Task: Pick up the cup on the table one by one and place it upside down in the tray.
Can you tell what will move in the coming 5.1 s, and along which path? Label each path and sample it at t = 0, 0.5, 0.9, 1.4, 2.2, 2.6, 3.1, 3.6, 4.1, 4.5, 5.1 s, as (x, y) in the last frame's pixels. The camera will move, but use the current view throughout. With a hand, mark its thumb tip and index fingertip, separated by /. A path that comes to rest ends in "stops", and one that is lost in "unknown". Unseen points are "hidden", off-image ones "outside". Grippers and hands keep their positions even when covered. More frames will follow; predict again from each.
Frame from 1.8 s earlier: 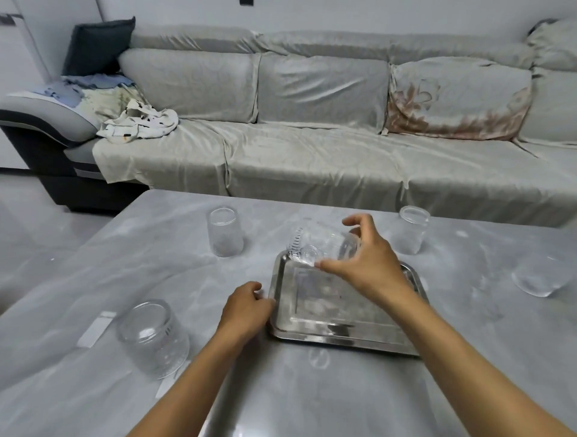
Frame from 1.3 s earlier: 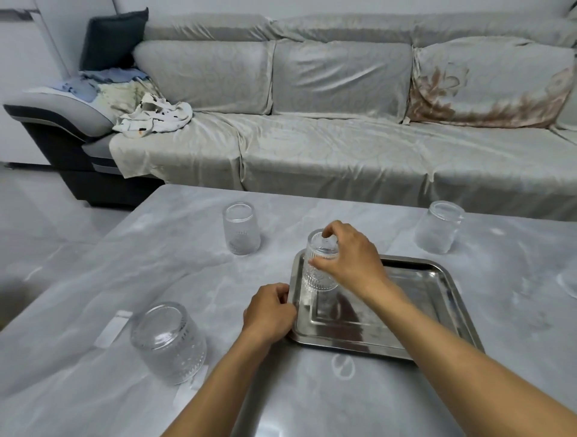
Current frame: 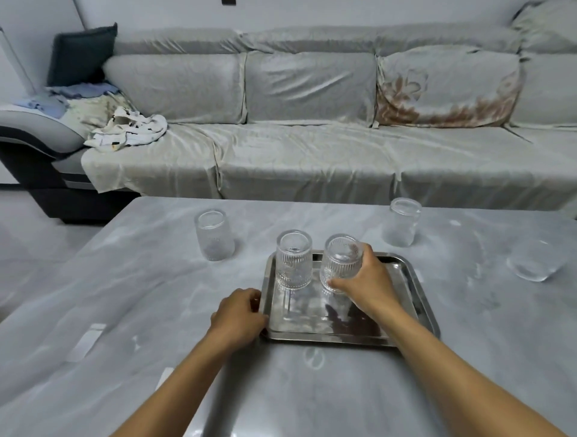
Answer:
clear ribbed glass cup: (342, 263) (335, 254) stops
clear ribbed glass cup: (215, 235) (215, 233) (219, 223) (378, 266) (373, 258) stops
clear ribbed glass cup: outside outside outside outside outside outside outside (307, 298) (292, 295) stops
clear ribbed glass cup: (402, 222) (402, 222) (402, 222) (402, 222) (402, 222) (402, 222) (402, 222) (402, 222) (402, 222) (402, 213) (404, 246)
left hand: (264, 321)/(266, 310) (225, 241)/(190, 216) (240, 221)/(209, 205) (319, 263)/(307, 236) (315, 312)/(318, 286) (464, 371)/(469, 339) (331, 333)/(332, 306) (269, 336)/(276, 318) (262, 317)/(272, 307) (268, 295)/(280, 287) (268, 300)/(271, 286)
right hand: (324, 282)/(346, 247) (329, 311)/(350, 268) (324, 312)/(330, 279) (358, 293)/(393, 251) (406, 292)/(419, 261) outside (565, 361)/outside (300, 302)/(310, 267) (368, 240)/(372, 226) (395, 224)/(405, 196) (399, 246)/(415, 213)

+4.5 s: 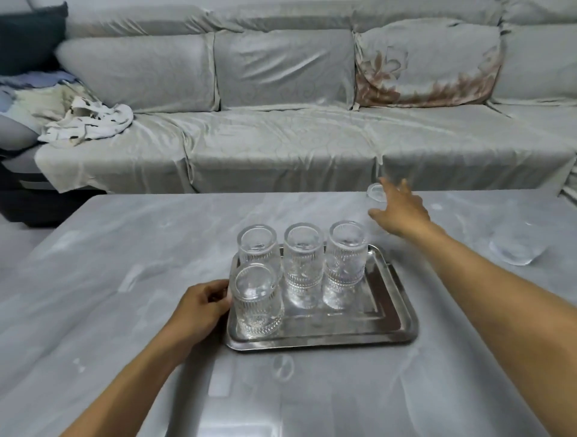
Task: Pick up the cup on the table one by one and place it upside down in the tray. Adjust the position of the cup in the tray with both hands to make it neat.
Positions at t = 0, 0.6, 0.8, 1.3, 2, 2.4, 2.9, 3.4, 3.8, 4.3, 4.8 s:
clear ribbed glass cup: (379, 200) (375, 240) (307, 298) stops
clear ribbed glass cup: (520, 241) (520, 241) (520, 241) (520, 241) (520, 241) (506, 261) (377, 271) (369, 299) (359, 296) (358, 293) (356, 302)
left hand: (233, 300)/(244, 291) (232, 306)/(235, 290) (228, 328)/(233, 324) (250, 318)/(255, 284) (475, 356)/(442, 303) (475, 351)/(441, 300) (407, 307)/(368, 260) (251, 306)/(241, 282) (257, 333)/(245, 294) (239, 323)/(243, 253) (229, 290)/(235, 236)
right hand: (370, 212)/(380, 181) (366, 241)/(383, 202) (293, 301)/(301, 260) (373, 300)/(385, 263) (539, 224)/(576, 177) (515, 252)/(525, 258) (401, 304)/(414, 236) (356, 323)/(380, 274) (361, 329)/(373, 275) (378, 321)/(362, 251) (380, 259)/(375, 220)

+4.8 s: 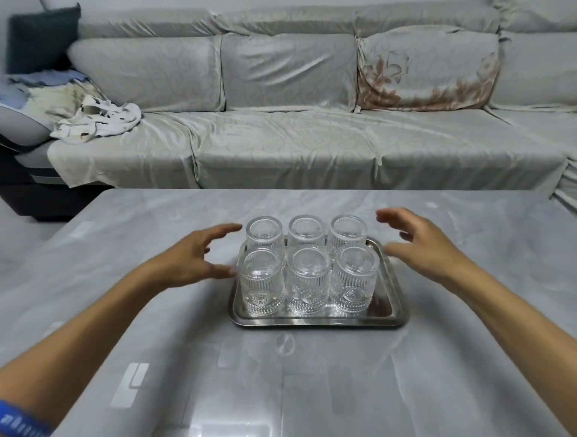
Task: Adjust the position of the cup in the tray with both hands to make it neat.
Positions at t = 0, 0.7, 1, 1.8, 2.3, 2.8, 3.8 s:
left hand: (237, 273)/(243, 224) (264, 257)/(271, 228) (265, 258)/(272, 229) (226, 257)/(233, 218) (249, 310)/(259, 246) (246, 310)/(259, 245) (268, 264)/(268, 226)
right hand: (375, 247)/(372, 212) (298, 257)/(298, 225) (322, 244)/(319, 214) (385, 277)/(372, 236) (368, 308)/(356, 246) (365, 311)/(356, 246) (349, 255)/(344, 229)

